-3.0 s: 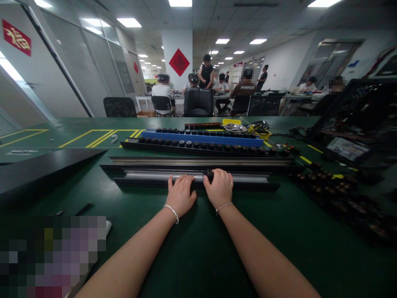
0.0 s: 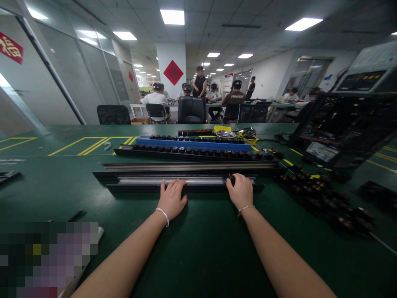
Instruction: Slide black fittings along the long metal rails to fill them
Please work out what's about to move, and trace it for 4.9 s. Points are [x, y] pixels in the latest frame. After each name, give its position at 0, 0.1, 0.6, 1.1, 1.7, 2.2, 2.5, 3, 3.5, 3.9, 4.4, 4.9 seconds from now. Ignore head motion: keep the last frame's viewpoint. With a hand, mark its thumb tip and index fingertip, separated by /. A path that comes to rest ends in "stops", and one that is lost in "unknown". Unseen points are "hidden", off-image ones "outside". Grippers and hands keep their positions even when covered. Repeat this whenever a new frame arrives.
black socket fitting: [232, 178] [232, 178] [236, 178] [241, 179] [243, 179] [247, 178] [248, 179] [253, 179] [264, 179] [284, 183] hidden hidden
right hand: [229, 179]/[231, 177] [229, 179]/[232, 177] [233, 179]/[235, 177] [238, 179]/[240, 176] [240, 179]/[243, 176] [244, 179]/[246, 177] [245, 179]/[246, 177] [250, 179]/[252, 177] [260, 179]/[261, 177] [278, 182]/[281, 181] unknown

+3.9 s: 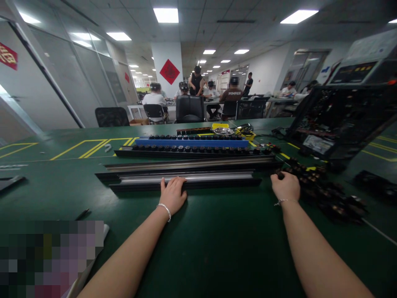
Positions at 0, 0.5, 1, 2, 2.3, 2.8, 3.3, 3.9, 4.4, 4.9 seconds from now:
long black metal rail filled with fittings: [191, 152] [191, 152] [191, 152] [194, 152] [192, 152] [192, 151] [190, 149] [190, 186] [191, 189] [186, 186]
left hand: [184, 191]/[187, 181] [183, 186]/[186, 182] [181, 182]/[183, 178] [177, 157]/[178, 153] [178, 154]/[178, 154] [176, 152]/[176, 152] [172, 150]/[170, 150] [167, 189]/[167, 190] [174, 192]/[173, 193] [176, 190]/[176, 191]

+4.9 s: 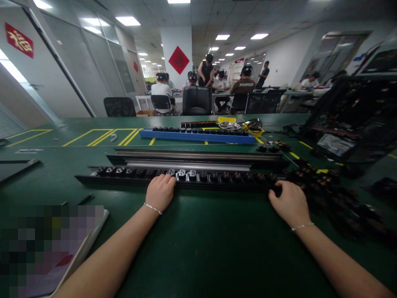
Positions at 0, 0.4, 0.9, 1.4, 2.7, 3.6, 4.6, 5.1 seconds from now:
long black metal rail filled with fittings: [184, 180] [182, 180] [178, 179] [171, 176] [172, 172] stops
black socket fitting: [261, 177] [256, 177] [254, 178] [242, 172] [242, 168] [250, 167] [255, 169] [259, 169]
black socket fitting: [249, 176] [244, 177] [245, 178] [236, 171] [234, 168] stops
left hand: [174, 183]/[174, 184] [177, 183]/[178, 183] [208, 185]/[206, 169] [201, 180]/[199, 166] [200, 176]/[198, 162] stops
right hand: [271, 190]/[275, 185] [257, 189]/[258, 185] [259, 188]/[260, 190] [248, 182]/[247, 181] [238, 168]/[242, 165] [246, 167]/[249, 165] [252, 168]/[254, 168] [254, 169]/[258, 167]

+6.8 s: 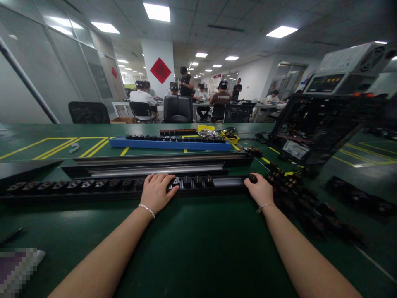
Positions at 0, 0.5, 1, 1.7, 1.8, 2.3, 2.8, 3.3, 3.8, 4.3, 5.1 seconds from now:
black socket fitting: [252, 178] [254, 178] [257, 178] [262, 177] [266, 177] [267, 176] [272, 174] hidden hidden hidden hidden
right hand: [247, 179]/[249, 175] [248, 179]/[250, 175] [251, 179]/[254, 175] [256, 178]/[258, 174] [259, 178]/[262, 174] [262, 177]/[266, 173] [268, 174]/[270, 167] [205, 182]/[206, 174] [207, 182]/[209, 177] [210, 182]/[212, 178] [212, 181]/[215, 178]

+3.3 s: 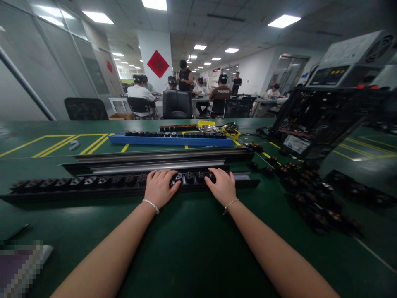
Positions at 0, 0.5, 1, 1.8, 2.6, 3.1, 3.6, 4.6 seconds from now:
black socket fitting: [211, 176] [212, 176] [215, 176] [218, 176] [224, 175] [225, 175] [227, 174] [231, 174]
right hand: [206, 177]/[208, 170] [208, 177]/[210, 173] [212, 177]/[213, 173] [214, 176]/[216, 174] [221, 175]/[223, 174] [222, 176]/[224, 175] [224, 176]/[226, 177] [228, 176]/[230, 177]

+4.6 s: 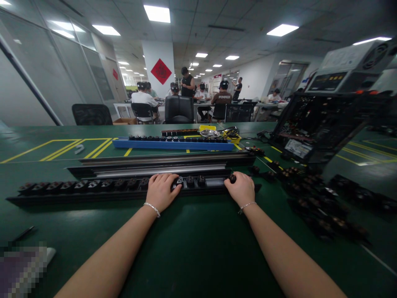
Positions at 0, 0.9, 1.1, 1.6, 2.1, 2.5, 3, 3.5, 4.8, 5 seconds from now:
black socket fitting: [233, 178] [237, 178] [237, 178] [237, 179] [238, 180] [239, 180] [241, 179] [244, 178] [248, 177] [250, 177]
left hand: [180, 184]/[179, 178] [180, 184]/[179, 178] [180, 185]/[178, 178] [180, 184]/[178, 177] [180, 184]/[178, 178] [179, 184]/[179, 175] [185, 193]/[192, 187] stops
right hand: [229, 180]/[231, 182] [233, 179]/[235, 181] [233, 179]/[235, 181] [233, 180]/[237, 178] [233, 180]/[237, 179] [235, 180]/[237, 180] [237, 180]/[239, 179] [239, 178]/[243, 179] [243, 179]/[247, 176] [245, 178]/[248, 175]

